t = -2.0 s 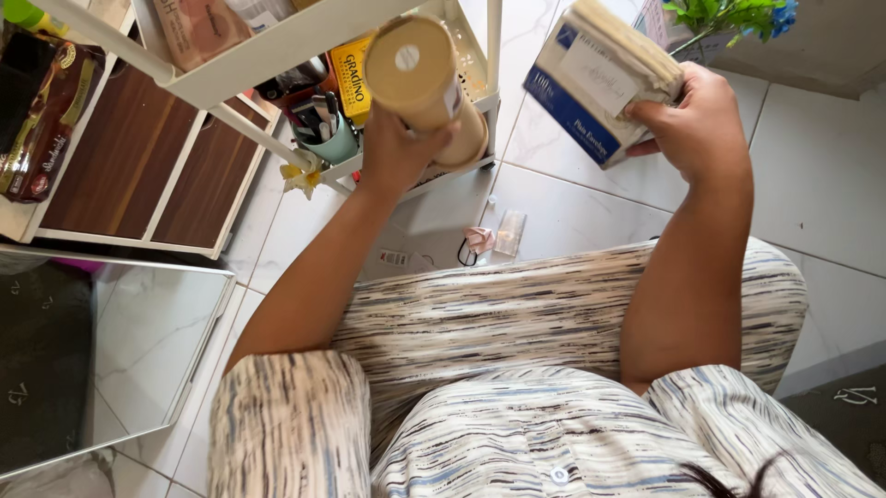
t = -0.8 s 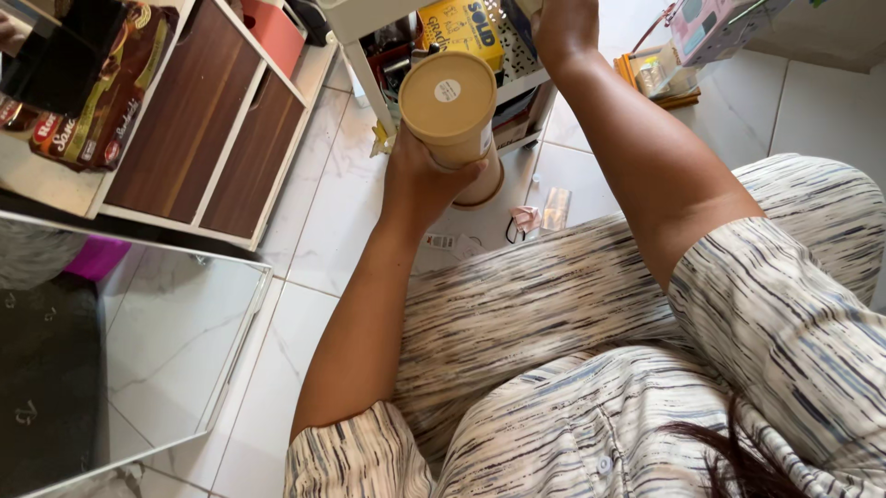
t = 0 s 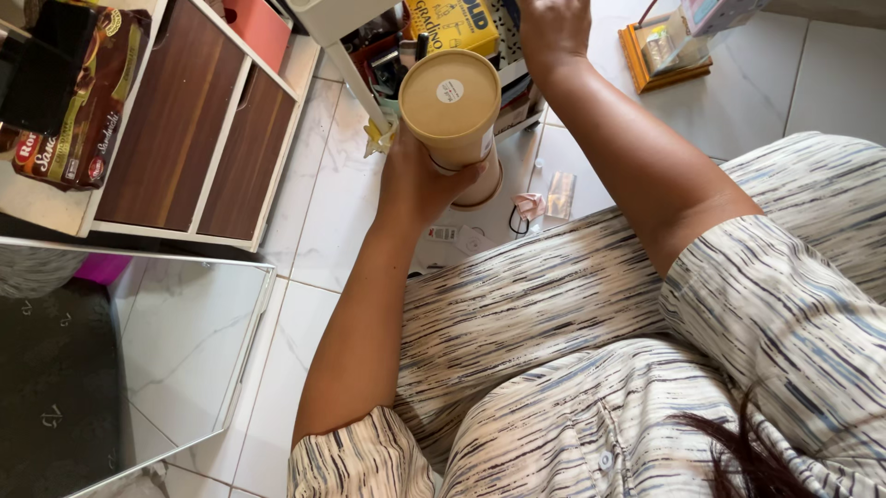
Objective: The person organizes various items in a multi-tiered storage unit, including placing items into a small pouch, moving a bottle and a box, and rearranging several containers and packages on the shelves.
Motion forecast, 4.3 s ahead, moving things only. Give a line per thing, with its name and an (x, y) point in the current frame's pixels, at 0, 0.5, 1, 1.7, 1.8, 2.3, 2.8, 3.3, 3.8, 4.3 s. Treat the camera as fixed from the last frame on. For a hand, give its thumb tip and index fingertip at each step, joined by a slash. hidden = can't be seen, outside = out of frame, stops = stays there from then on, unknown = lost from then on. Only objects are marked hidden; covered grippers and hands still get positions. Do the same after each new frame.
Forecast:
tan cardboard cylinder container: (455, 122) (449, 127) (422, 121) (435, 114) (437, 117) (442, 130) (450, 136) (451, 137) (452, 138) (455, 73)
yellow Solid Gradino box stacked with black case: (451, 24) (451, 24) (444, 21) (468, 4) outside (588, 104) (589, 138) (605, 129) (598, 119) (628, 109)
left hand: (485, 169)/(435, 104) (480, 165)/(427, 103) (459, 161)/(410, 108) (462, 159)/(416, 97) (462, 159)/(416, 98) (456, 159)/(408, 98) (468, 151)/(418, 96) (467, 152)/(419, 99) (468, 152)/(418, 101) (478, 96)/(422, 49)

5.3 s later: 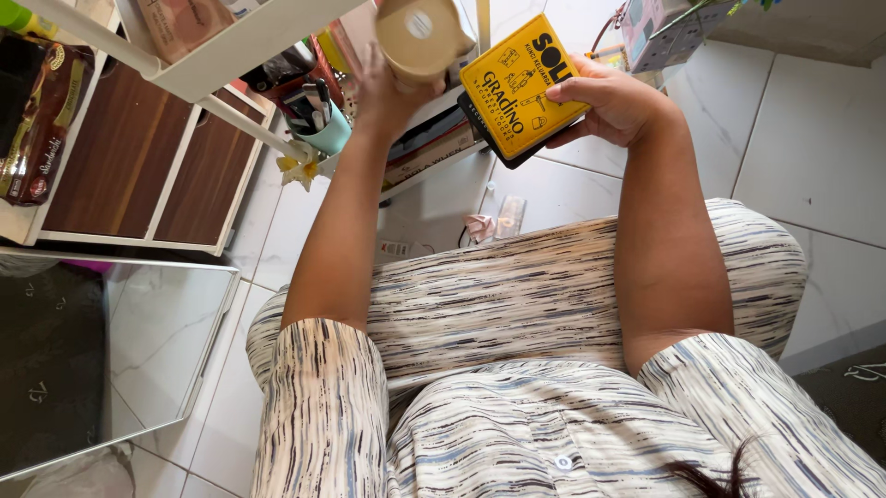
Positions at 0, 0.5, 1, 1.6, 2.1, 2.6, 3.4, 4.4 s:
tan cardboard cylinder container: (422, 41) (415, 48) (415, 41) (415, 41) (399, 26) (412, 65) stops
yellow Solid Gradino box stacked with black case: (523, 89) (523, 95) (461, 134) (443, 128) (421, 108) (548, 154) (505, 108) (504, 98)
white multi-tier rolling cart: (353, 69) (353, 69) (353, 69) (353, 69) (353, 69) (318, 89) (338, 121) (354, 129)
flat pink package: (357, 33) (357, 33) (344, 44) (301, 55) hidden hidden hidden hidden
left hand: (438, 79)/(393, 37) (391, 93)/(381, 50) (383, 81)/(388, 73) (375, 67)/(360, 32) (390, 62)/(400, 63) (394, 77)/(396, 65) (399, 130)/(399, 113) (279, 108)/(272, 102)
right hand: (552, 92)/(538, 67) (557, 104)/(531, 58) (497, 134)/(456, 42) (489, 129)/(449, 28) (462, 113)/(430, 6) (583, 159)/(552, 76) (528, 110)/(521, 96) (528, 99)/(520, 93)

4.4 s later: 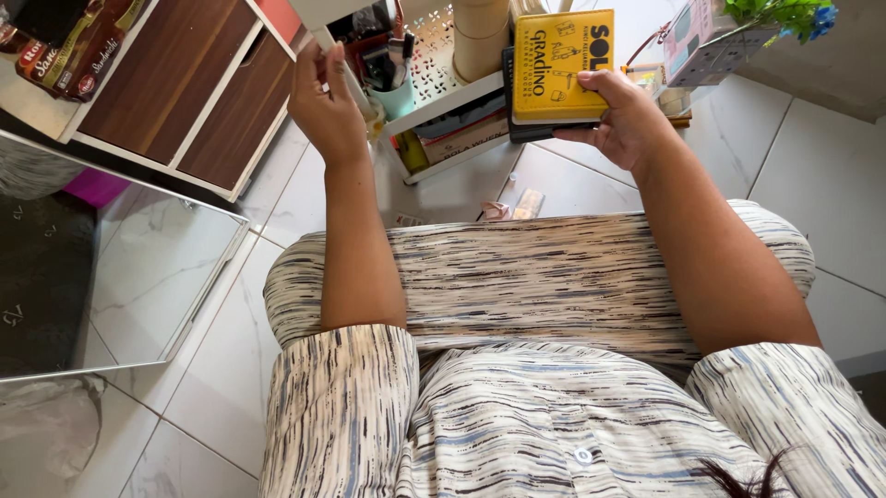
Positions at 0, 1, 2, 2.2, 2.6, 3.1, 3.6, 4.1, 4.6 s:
yellow Solid Gradino box stacked with black case: (561, 72) (709, 36) outside outside outside outside outside outside outside
white multi-tier rolling cart: (436, 62) (485, 69) (524, 44) (529, 48) (526, 54) (565, 41) (546, 20) (515, 24) (497, 32)
left hand: (337, 47)/(330, 41) (560, 48)/(525, 47) (454, 37)/(456, 45) (468, 36)/(470, 50) (473, 41)/(474, 66) (478, 41)/(481, 78) (483, 45)/(505, 76) (480, 69)/(502, 90) (489, 82)/(503, 108)
right hand: (586, 75)/(576, 70) outside outside outside outside outside outside outside outside

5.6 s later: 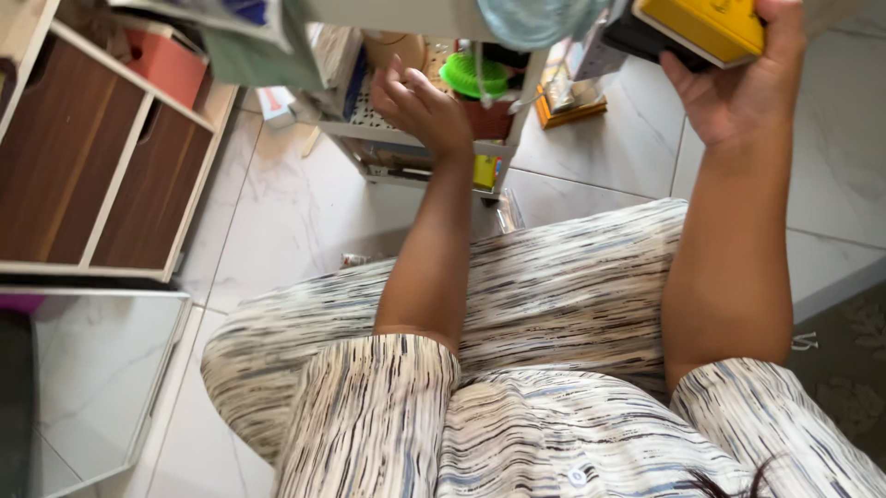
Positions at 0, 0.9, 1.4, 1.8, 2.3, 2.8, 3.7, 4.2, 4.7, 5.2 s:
yellow Solid Gradino box stacked with black case: (689, 28) (708, 24) (677, 42) (590, 146) (458, 136) (429, 151) (439, 131) (434, 125) (446, 106) (419, 92)
white multi-tier rolling cart: (422, 83) (422, 83) (423, 96) (428, 91) (430, 96) (433, 107) stops
left hand: (414, 72)/(402, 60) (448, 68)/(448, 62) (406, 135)/(391, 131) (411, 132)/(393, 128) (403, 127)/(403, 128) (387, 119)/(403, 131) (386, 115)/(389, 100) (390, 114)/(382, 106) (411, 123)/(385, 138) (405, 116)/(387, 134)
right hand: (771, 1)/outside (758, 14)/outside (742, 26)/outside (627, 156)/(597, 122) (488, 137)/(472, 127) (454, 148)/(437, 145) (462, 141)/(453, 113) (463, 133)/(453, 123) (453, 132)/(476, 105) (435, 108)/(443, 84)

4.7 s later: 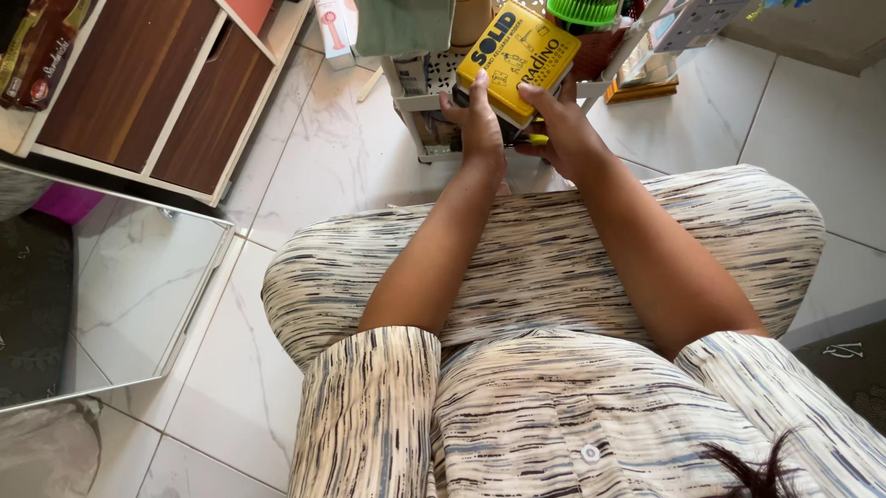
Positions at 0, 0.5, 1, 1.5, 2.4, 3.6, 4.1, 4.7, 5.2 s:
yellow Solid Gradino box stacked with black case: (516, 62) (490, 45) (489, 43) (489, 43) (487, 45) (496, 48) (500, 92) (474, 118) (498, 91)
left hand: (477, 77)/(444, 94) (474, 69)/(448, 89) (477, 64)/(442, 76) (476, 63)/(443, 73) (476, 64)/(441, 74) (482, 80)/(460, 87) (486, 116)/(457, 112) (449, 118)/(428, 143) (486, 113)/(444, 110)
right hand: (523, 89)/(548, 64) (506, 62)/(516, 38) (506, 58)/(511, 40) (507, 60)/(507, 45) (501, 68)/(510, 42) (518, 71)/(542, 34) (527, 95)/(542, 76) (491, 130)/(522, 105) (523, 101)/(549, 80)

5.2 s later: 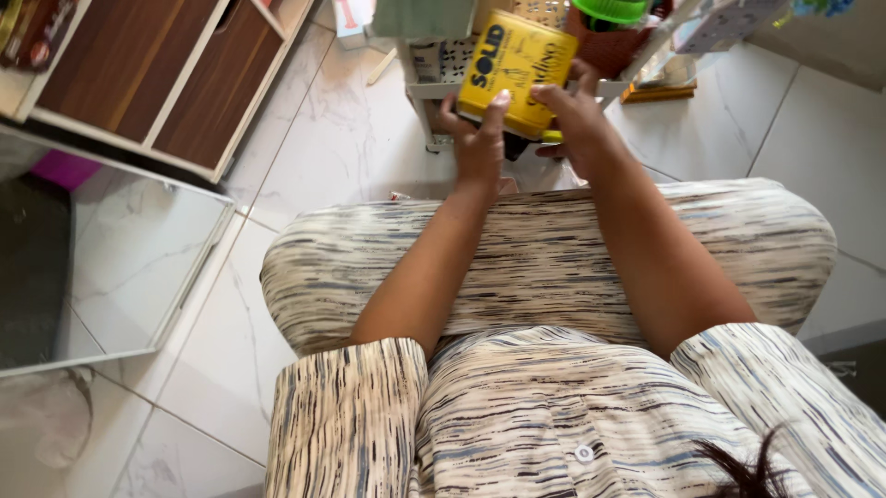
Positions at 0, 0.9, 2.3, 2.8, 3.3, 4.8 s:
yellow Solid Gradino box stacked with black case: (515, 76) (540, 55) (506, 39) (506, 36) (505, 40) (467, 134)
left hand: (502, 98)/(458, 93) (462, 58)/(458, 42) (477, 97)/(449, 49) (475, 86)/(459, 61) (481, 92)/(455, 60) (452, 122)/(416, 132)
right hand: (541, 87)/(568, 67) (575, 63)/(552, 57) (542, 18)/(531, 25) (538, 18)/(527, 23) (536, 21)/(526, 31) (461, 64)/(455, 25)

